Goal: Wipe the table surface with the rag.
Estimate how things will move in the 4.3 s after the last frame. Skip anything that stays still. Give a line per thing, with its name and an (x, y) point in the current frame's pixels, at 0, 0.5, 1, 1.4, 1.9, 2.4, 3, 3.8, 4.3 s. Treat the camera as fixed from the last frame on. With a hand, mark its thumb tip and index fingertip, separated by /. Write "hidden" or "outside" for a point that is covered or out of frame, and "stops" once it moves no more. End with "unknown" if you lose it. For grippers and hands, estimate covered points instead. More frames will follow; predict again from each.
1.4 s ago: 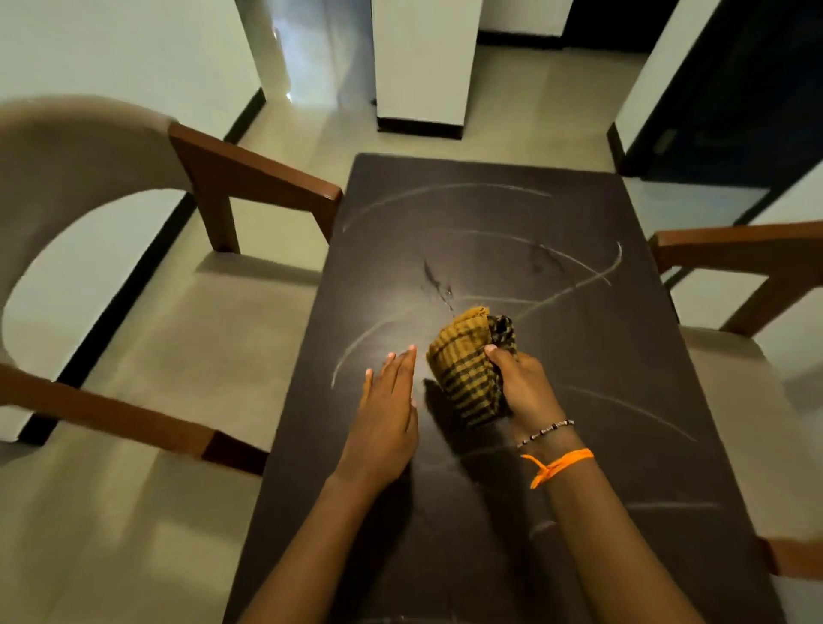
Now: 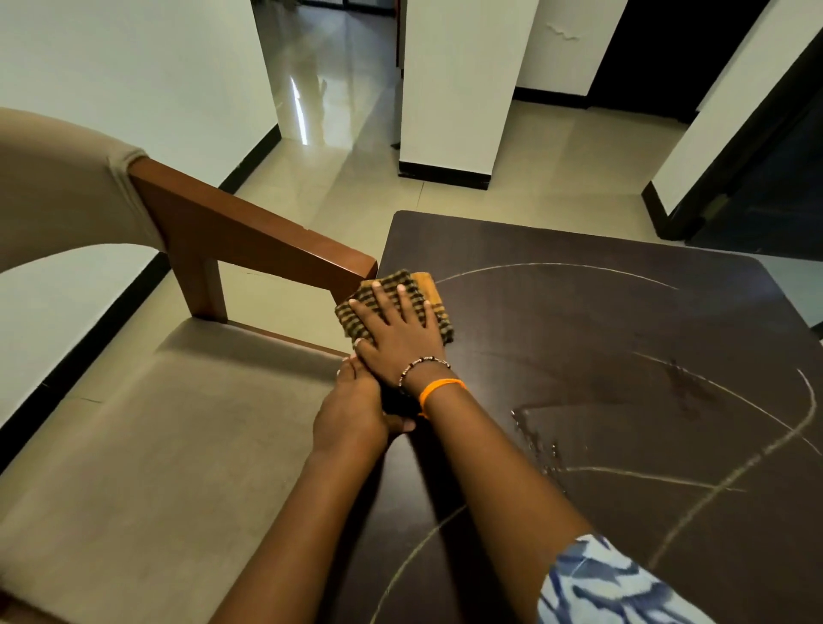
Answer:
yellow and black checkered rag: (393, 309) (555, 299) (531, 275) (480, 252) (554, 244) (455, 231) (425, 252) (438, 262) (718, 307)
left hand: (413, 418)/(366, 342) (420, 387)/(367, 333) (448, 358)/(401, 292) (432, 352)/(405, 321) (440, 353)/(408, 315) (440, 351)/(408, 293) (436, 352)/(412, 295) (439, 350)/(412, 297) (572, 380)/(532, 336)
right hand: (355, 333)/(351, 294) (519, 295)/(532, 263) (498, 276)/(505, 244) (447, 254)/(454, 224) (523, 245)/(533, 222) (429, 241)/(427, 213) (391, 264)/(394, 231) (404, 275)/(401, 240) (680, 301)/(693, 270)

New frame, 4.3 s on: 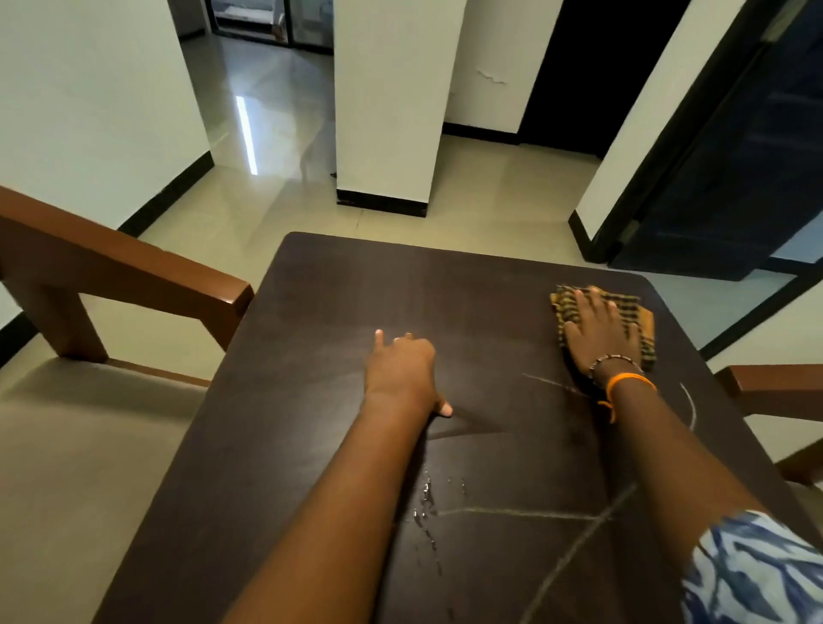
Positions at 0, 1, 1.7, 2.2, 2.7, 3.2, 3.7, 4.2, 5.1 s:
yellow and black checkered rag: (603, 324) (662, 324) (585, 283) (542, 302) (671, 342) (572, 354) (635, 379) (688, 406) (756, 463)
left hand: (454, 409)/(416, 363) (520, 409)/(481, 366) (519, 415)/(484, 370) (518, 416)/(479, 368) (509, 412)/(480, 333) (507, 410)/(481, 335) (519, 413)/(480, 334) (538, 504)/(490, 391) (530, 505)/(483, 395)
right hand: (569, 319)/(580, 288) (632, 313)/(646, 291) (556, 279)/(559, 253) (507, 312)/(507, 277) (642, 337)/(644, 308) (539, 367)/(542, 323) (599, 381)/(605, 339) (654, 404)/(655, 363) (717, 456)/(727, 413)

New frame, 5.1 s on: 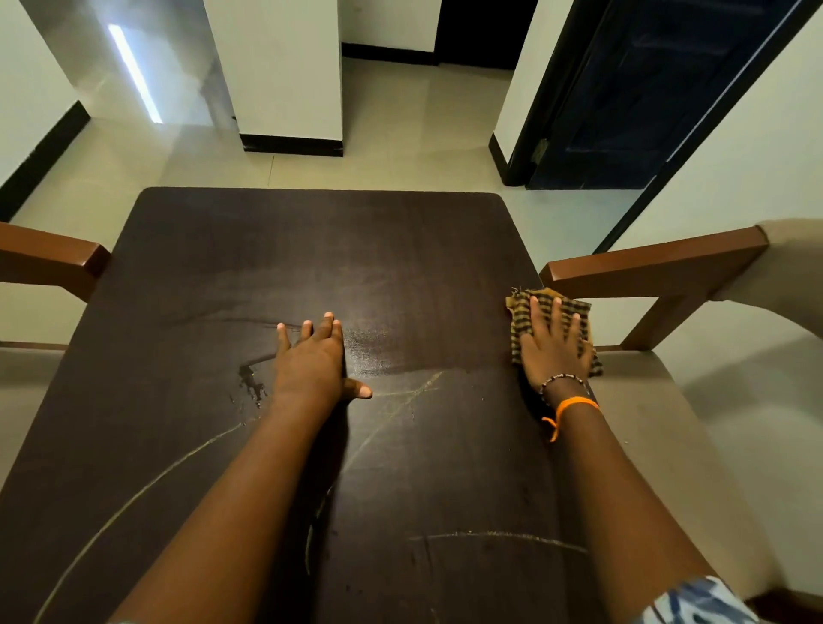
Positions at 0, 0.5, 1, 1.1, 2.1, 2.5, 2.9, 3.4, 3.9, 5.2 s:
yellow and black checkered rag: (553, 331) (395, 347) (530, 348) (465, 353) (396, 371) (436, 359) (202, 379) (305, 352) (285, 321) (92, 345)
left hand: (372, 388)/(335, 310) (348, 416)/(307, 325) (362, 448)/(332, 351) (362, 448)/(332, 351) (359, 438)/(335, 349) (225, 444)/(190, 351) (136, 478)/(114, 380) (144, 474)/(108, 375) (72, 469)/(30, 393) (62, 471)/(57, 411)
right hand: (526, 330)/(538, 297) (360, 358)/(361, 319) (491, 341)/(507, 302) (426, 351)/(437, 307) (357, 382)/(358, 335) (393, 359)/(410, 314) (152, 408)/(155, 353) (257, 352)/(275, 304) (256, 327)/(261, 282) (32, 369)/(39, 318)

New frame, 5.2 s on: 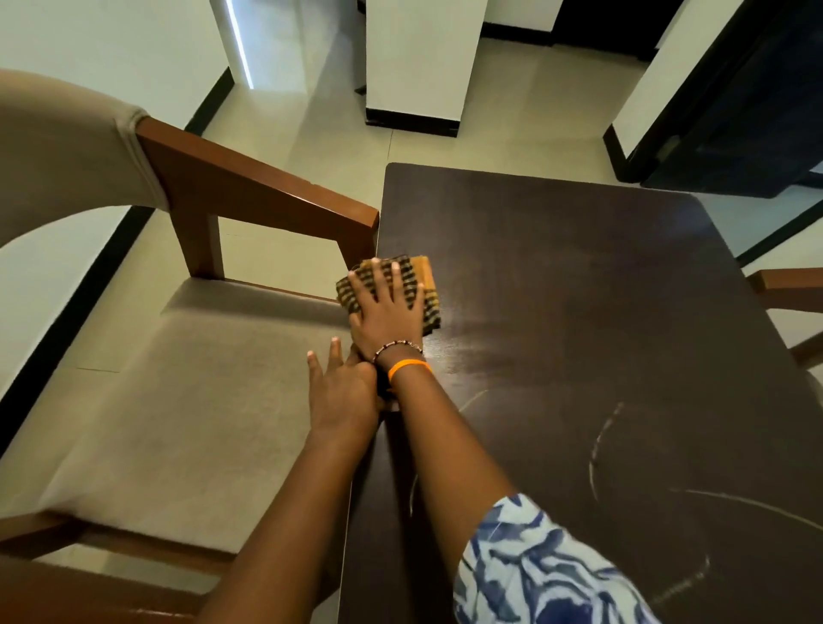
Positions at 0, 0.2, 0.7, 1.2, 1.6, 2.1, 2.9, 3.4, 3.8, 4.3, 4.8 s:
yellow and black checkered rag: (390, 295) (433, 305) (438, 349) (580, 379) (402, 402) (591, 426) (597, 442) (451, 459) (551, 467) (578, 470) (604, 469)
left hand: (396, 389)/(378, 343) (388, 416)/(355, 358) (373, 429)/(360, 382) (360, 446)/(353, 404) (355, 443)/(353, 412) (355, 464)/(350, 435) (351, 501)/(347, 463) (348, 518)/(344, 489) (347, 510)/(346, 481) (458, 519)/(434, 464) (542, 542)/(521, 476)
right hand: (353, 308)/(353, 269) (407, 316)/(406, 277) (402, 361)/(408, 313) (549, 385)/(564, 340) (363, 428)/(362, 373) (553, 430)/(568, 385) (555, 445)/(578, 397) (419, 487)/(418, 426) (499, 464)/(525, 414) (543, 485)/(548, 428) (560, 481)/(576, 423)

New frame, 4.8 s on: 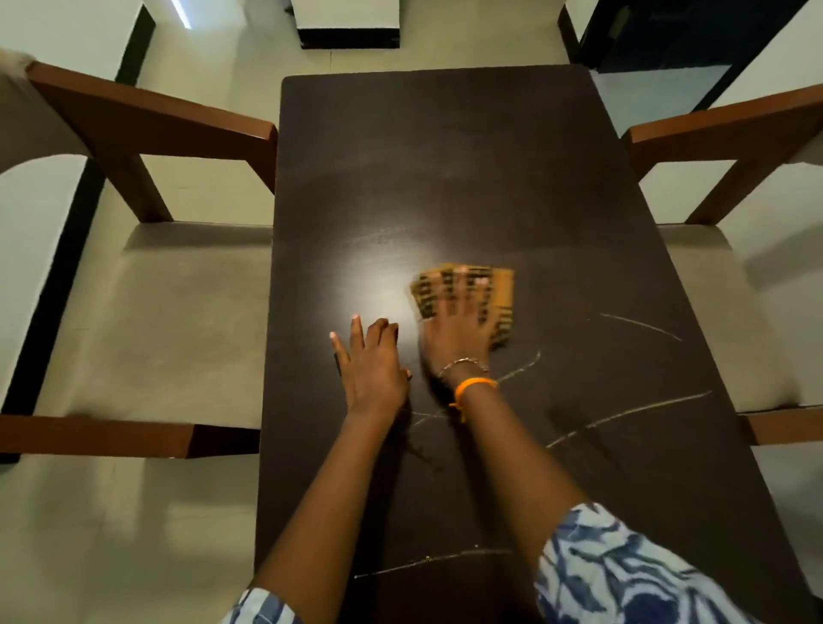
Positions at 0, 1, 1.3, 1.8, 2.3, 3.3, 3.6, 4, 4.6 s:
yellow and black checkered rag: (463, 304) (488, 265) (652, 264) (539, 278) (570, 281) (527, 265) (636, 227) (539, 298) (598, 310)
left hand: (408, 357)/(391, 315) (495, 364)/(453, 302) (537, 360)/(502, 290) stops
right hand: (430, 318)/(439, 273) (465, 294)/(454, 255) (621, 271)/(630, 233) (513, 307)/(508, 265) (535, 292)/(542, 250) (508, 288)/(496, 248) (614, 239)/(616, 200) (514, 328)/(506, 284) (565, 325)/(573, 279)

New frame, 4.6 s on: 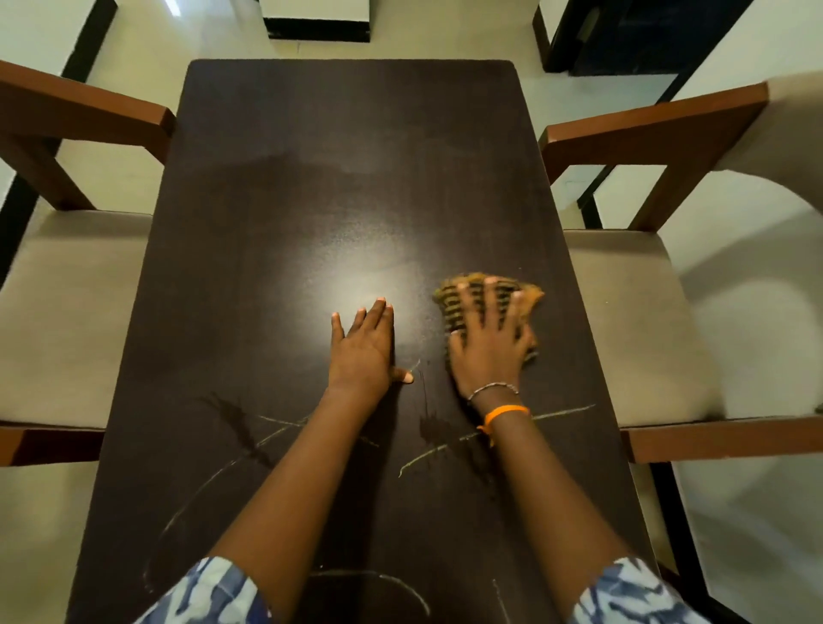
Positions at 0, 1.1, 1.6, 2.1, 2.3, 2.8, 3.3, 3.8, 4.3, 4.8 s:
yellow and black checkered rag: (489, 318) (345, 353) (391, 360) (300, 371) (388, 380) (150, 378) (178, 244) (198, 404) (195, 430) (332, 417)
left hand: (414, 368)/(388, 294) (231, 392)/(221, 342) (115, 425)/(125, 383) (99, 446)/(116, 400) (106, 442)/(118, 397) (108, 445)/(124, 415) (125, 441)/(135, 415) (100, 485)/(113, 456) (106, 478)/(120, 454) (100, 487)/(115, 463)
right hand: (455, 333)/(465, 284) (319, 390)/(310, 337) (355, 369)/(375, 321) (277, 393)/(277, 341) (355, 389)/(378, 342) (121, 414)/(113, 358) (150, 265)/(149, 223) (185, 444)/(169, 386) (158, 457)/(164, 397) (309, 444)/(317, 385)

